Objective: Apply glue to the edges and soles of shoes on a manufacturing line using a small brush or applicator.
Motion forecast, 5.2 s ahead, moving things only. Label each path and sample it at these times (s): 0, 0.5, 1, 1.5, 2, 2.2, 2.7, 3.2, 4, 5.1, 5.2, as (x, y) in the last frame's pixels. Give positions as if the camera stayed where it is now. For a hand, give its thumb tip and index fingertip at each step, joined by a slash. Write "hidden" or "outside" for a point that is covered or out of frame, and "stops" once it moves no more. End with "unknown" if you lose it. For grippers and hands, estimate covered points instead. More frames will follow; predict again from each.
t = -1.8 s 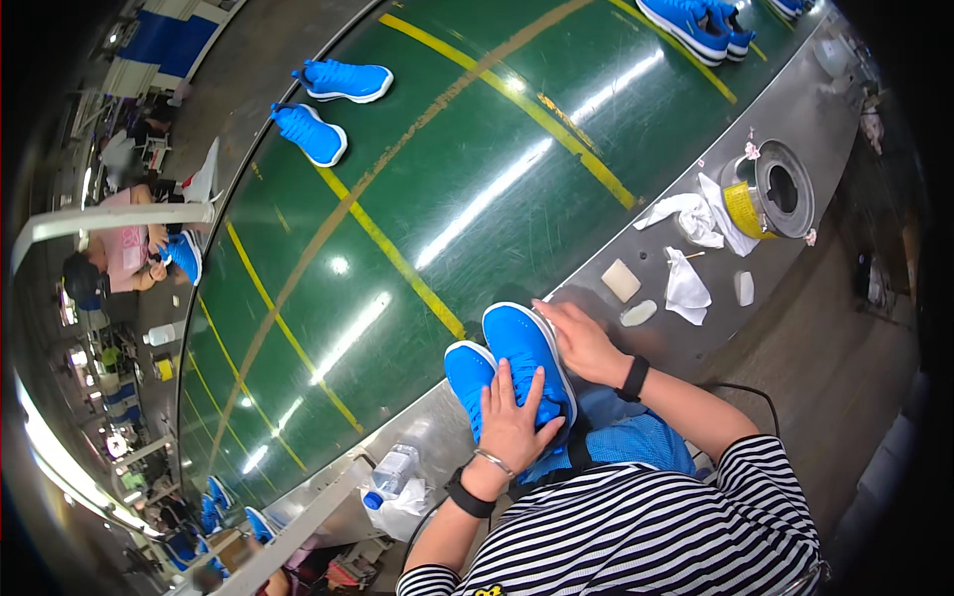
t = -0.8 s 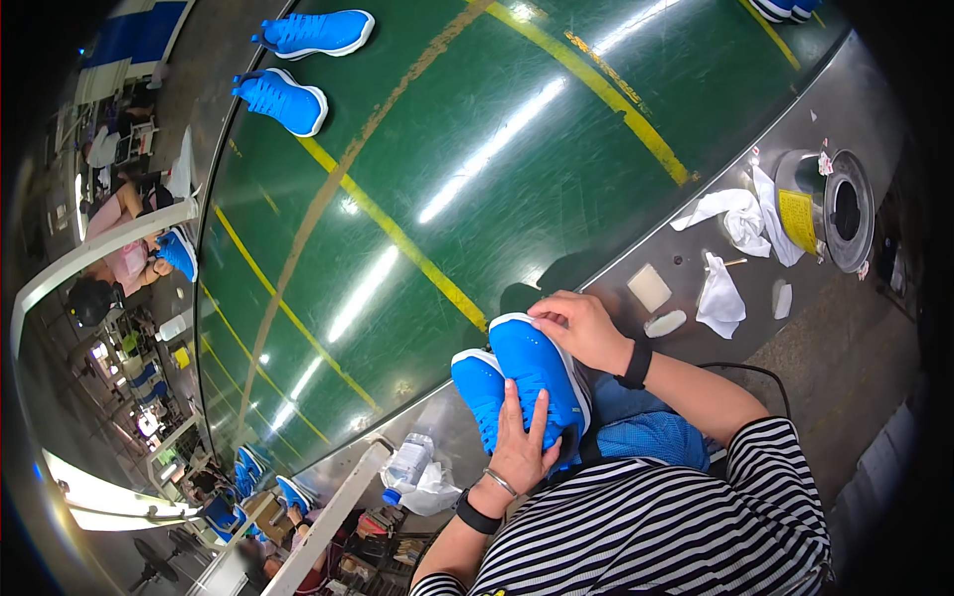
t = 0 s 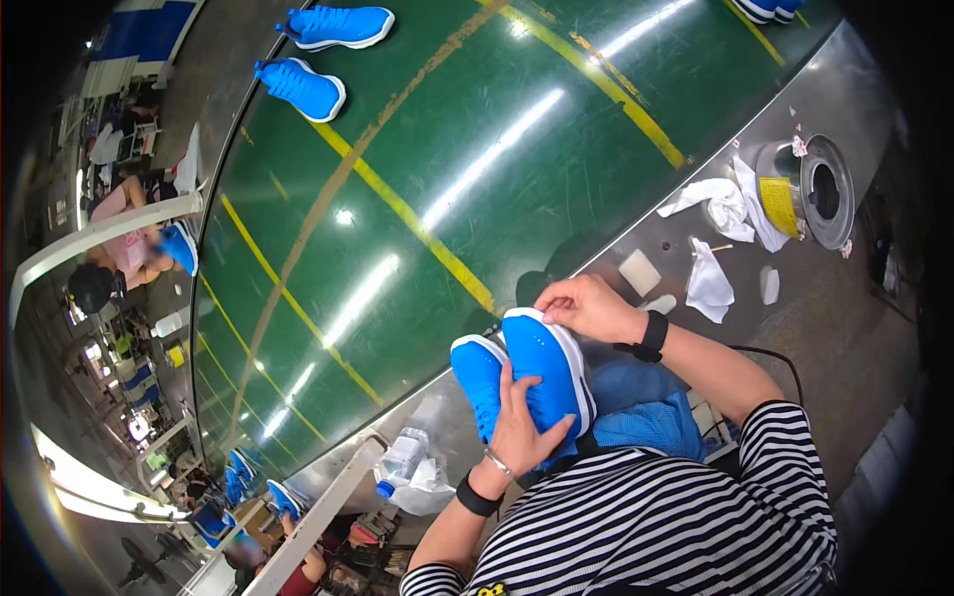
blue sneaker with white sole: (477, 380) (477, 380) (477, 380) (477, 380) (477, 380) (477, 380) (477, 380) (477, 380) (477, 380) (529, 128) (568, 119)
blue sneaker with white sole: (547, 372) (551, 373) (548, 373) (539, 393) (538, 408) (543, 391) (545, 383) (547, 376) (541, 386) (568, 84) (615, 69)
left hand: (555, 419)/(533, 376) (562, 392)/(519, 360) (562, 388)/(520, 358) (562, 415)/(523, 392) (570, 424)/(530, 405) (571, 404)/(540, 371) unknown
right hand: (549, 313)/(539, 309) (555, 321)/(544, 306) (547, 315)/(542, 304) (563, 361)/(540, 329) (570, 371)/(543, 340) (567, 349)/(553, 324) (570, 313)/(569, 309) (568, 312)/(569, 313) (582, 360)/(583, 331) (598, 86)/(608, 53) (519, 119)/(512, 83)

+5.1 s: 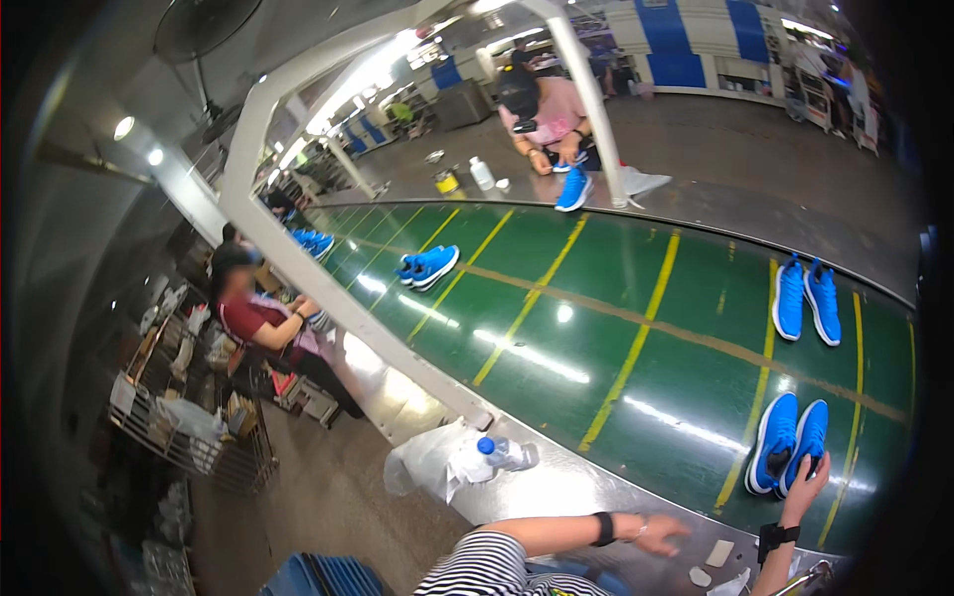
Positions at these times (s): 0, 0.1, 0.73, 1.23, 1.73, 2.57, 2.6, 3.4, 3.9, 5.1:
blue sneaker with white sole: (772, 443) (793, 456) stops
blue sneaker with white sole: (805, 446) (823, 459) stops
blue sneaker with white sole: (419, 265) (419, 265) (419, 265) (428, 266) (414, 296) (451, 535) (463, 544) (590, 525) (598, 519) (605, 504)
blue sneaker with white sole: (435, 267) (435, 267) (435, 267) (446, 270) (432, 293) (476, 555) (491, 565) (631, 562) (637, 554) (646, 536)
left hand: (670, 557)/(688, 533) (617, 570)/(643, 552) (436, 403)/(445, 392) (446, 302)/(447, 287) (436, 320)/(435, 312) (452, 546)/(467, 524) (464, 553)/(479, 529) (559, 536)/(563, 507) (571, 529)/(588, 522) (578, 518)/(594, 508)
right hand: (810, 460)/(826, 452) (795, 433)/(806, 420) (408, 365)/(466, 333) (403, 377)/(455, 372) (404, 384)/(450, 373) outside unknown

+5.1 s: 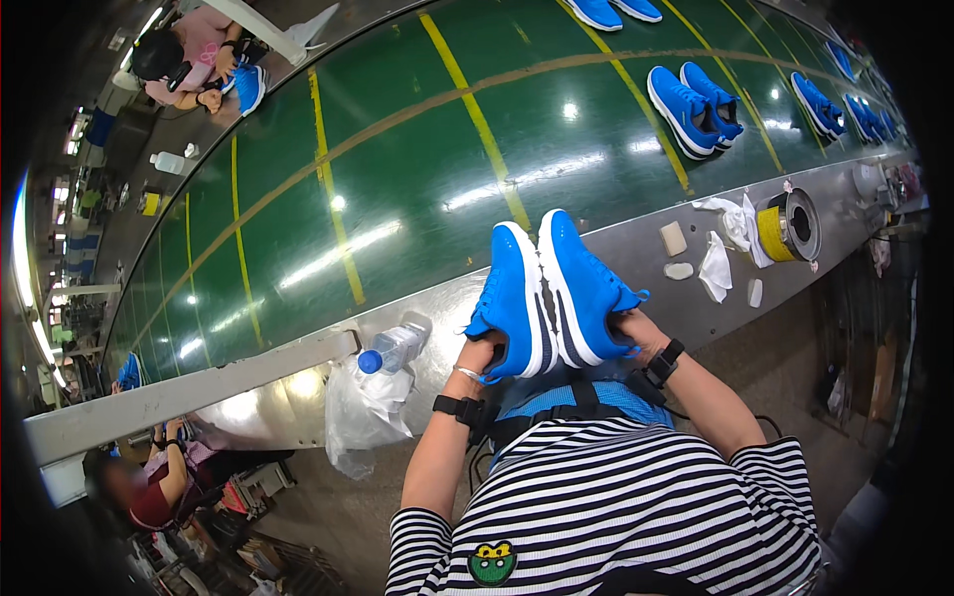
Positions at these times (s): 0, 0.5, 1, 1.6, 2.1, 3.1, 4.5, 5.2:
blue sneaker with white sole: (511, 302) (508, 305) (504, 301) (501, 309) (503, 304) (515, 322) (483, 304) (503, 309)
blue sneaker with white sole: (584, 291) (580, 291) (578, 286) (588, 293) (593, 287) (576, 308) (589, 282) (586, 288)
left hand: (505, 336)/(507, 315) (504, 335)/(507, 318) (503, 334)/(506, 313) (495, 334)/(477, 303) (490, 350)/(458, 304) (491, 332)/(468, 307) (462, 298)/(492, 287) (530, 377)/(518, 356)
right hand: (602, 316)/(591, 297) (602, 315)/(588, 300) (600, 311)/(586, 295) (609, 315)/(603, 280) (625, 321)/(625, 274) (614, 301)/(619, 274) (618, 279)/(596, 280) (639, 325)/(647, 311)

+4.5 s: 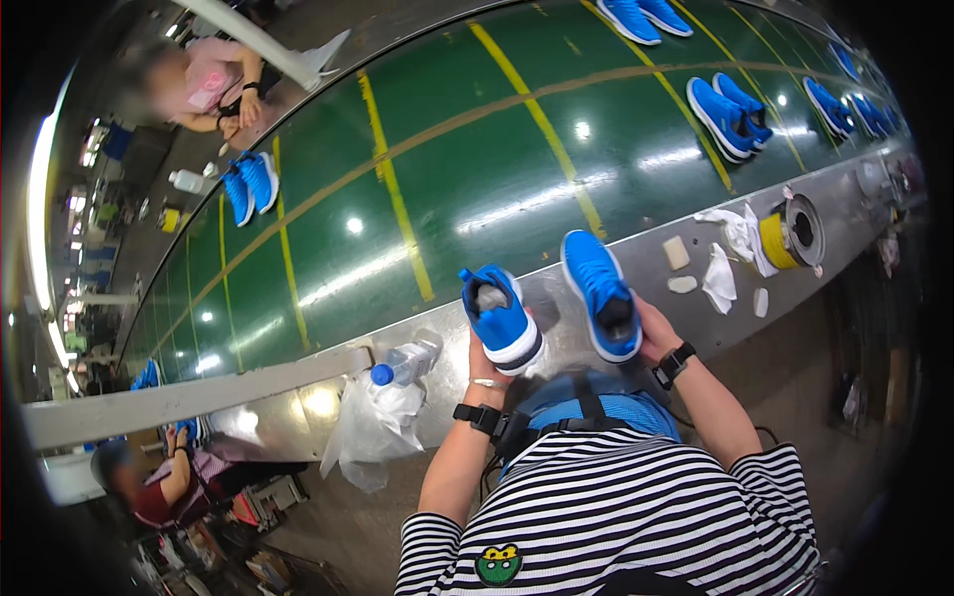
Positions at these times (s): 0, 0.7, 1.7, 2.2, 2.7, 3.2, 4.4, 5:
blue sneaker with white sole: (499, 317) (518, 321) (505, 340) (496, 354) (507, 353) (504, 361) (498, 372) (496, 369)
small white cloth: (718, 280) (718, 280) (761, 277) (807, 233) (791, 230) (803, 315) (571, 407) (562, 399)
left hand: (479, 311)/(508, 300) (545, 387)/(534, 367) (539, 369)/(534, 376) (518, 379)/(510, 383) (541, 382)/(518, 384) (535, 395)/(515, 397) (535, 403)/(533, 409) (536, 397)/(532, 406)
right hand: (629, 290)/(608, 292) (649, 334)/(657, 320) (772, 252)/(771, 247) (808, 235)/(807, 231) (793, 230)/(790, 229) (813, 298)/(812, 283) (562, 402)/(564, 397) (554, 394)/(556, 389)

